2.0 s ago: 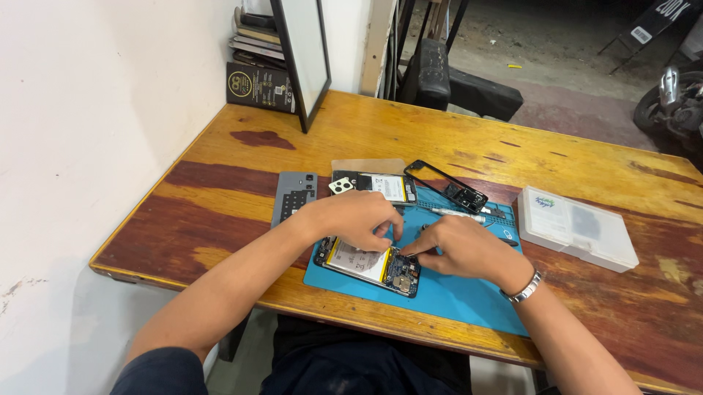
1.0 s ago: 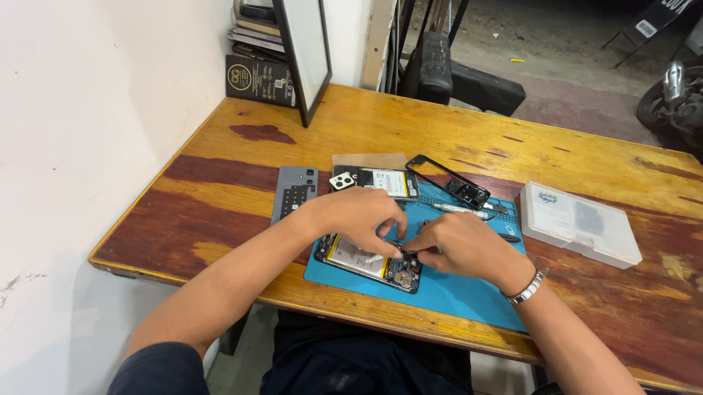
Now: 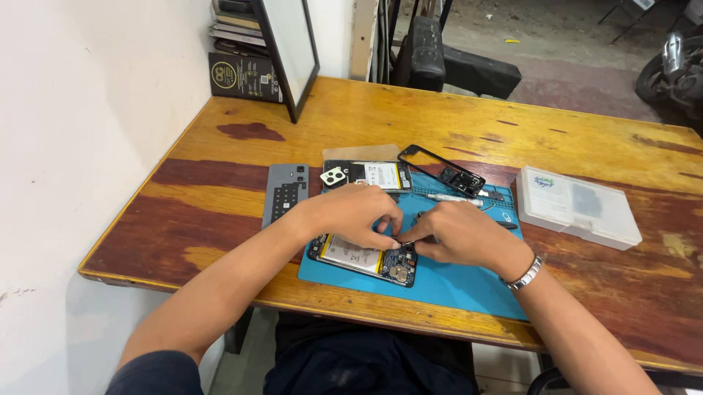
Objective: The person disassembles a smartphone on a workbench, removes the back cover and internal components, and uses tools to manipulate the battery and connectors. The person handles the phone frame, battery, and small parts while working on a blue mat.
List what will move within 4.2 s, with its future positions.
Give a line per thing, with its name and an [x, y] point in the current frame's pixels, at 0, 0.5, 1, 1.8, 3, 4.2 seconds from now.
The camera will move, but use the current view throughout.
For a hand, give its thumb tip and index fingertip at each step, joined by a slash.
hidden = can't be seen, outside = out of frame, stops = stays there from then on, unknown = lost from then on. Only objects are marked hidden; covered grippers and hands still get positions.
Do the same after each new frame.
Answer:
left hand: [391, 250]/[388, 236] [387, 240]/[389, 234] [392, 246]/[391, 239] [394, 230]/[388, 226] [392, 254]/[386, 243] [389, 245]/[388, 240]

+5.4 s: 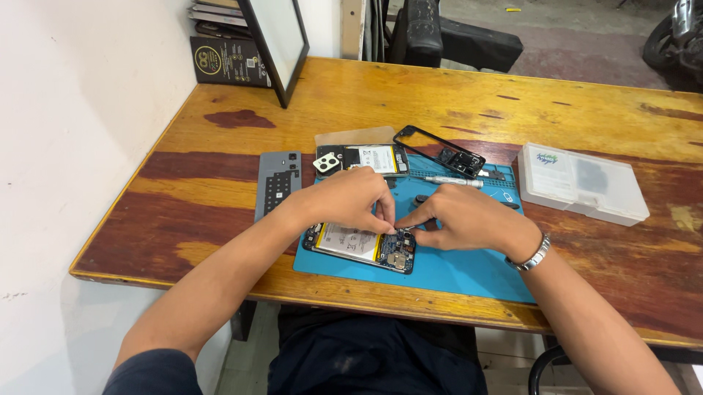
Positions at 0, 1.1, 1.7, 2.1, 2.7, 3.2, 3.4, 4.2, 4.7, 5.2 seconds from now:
left hand: [387, 234]/[385, 228] [381, 215]/[376, 208] [379, 217]/[376, 208] [378, 217]/[374, 209] [378, 218]/[375, 208] [378, 220]/[378, 210] [380, 221]/[380, 209] [392, 232]/[392, 218] [395, 212]/[390, 209] [363, 188]/[365, 164]
right hand: [421, 235]/[395, 227] [413, 234]/[395, 227] [410, 234]/[389, 223] [409, 235]/[393, 227] [407, 241]/[389, 227] [410, 234]/[395, 225] [407, 236]/[393, 227] [423, 202]/[414, 194] [429, 189]/[414, 169] [430, 193]/[413, 181]

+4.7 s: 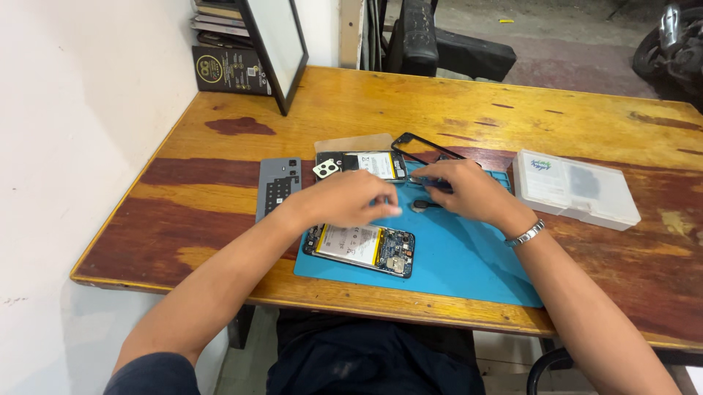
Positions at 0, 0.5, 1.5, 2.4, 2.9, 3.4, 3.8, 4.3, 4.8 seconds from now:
black plastic phone midframe: [435, 151] [435, 151] [430, 150] [416, 174] [411, 173] [426, 179] [450, 151] [437, 152] [441, 156]
left hand: [396, 215]/[391, 211] [364, 191]/[366, 168] [360, 183]/[356, 154] [381, 168]/[380, 156] [392, 208]/[396, 152] [369, 264]/[369, 220] [372, 270]/[379, 219] [366, 189]/[358, 173] [348, 188]/[345, 145]
right hand: [429, 192]/[414, 173] [430, 196]/[413, 184] [438, 178]/[457, 135] [431, 148]/[430, 155] [442, 139]/[435, 155] [454, 156]/[462, 162] [486, 131]/[496, 146] [424, 171]/[432, 173] [409, 195]/[415, 193]

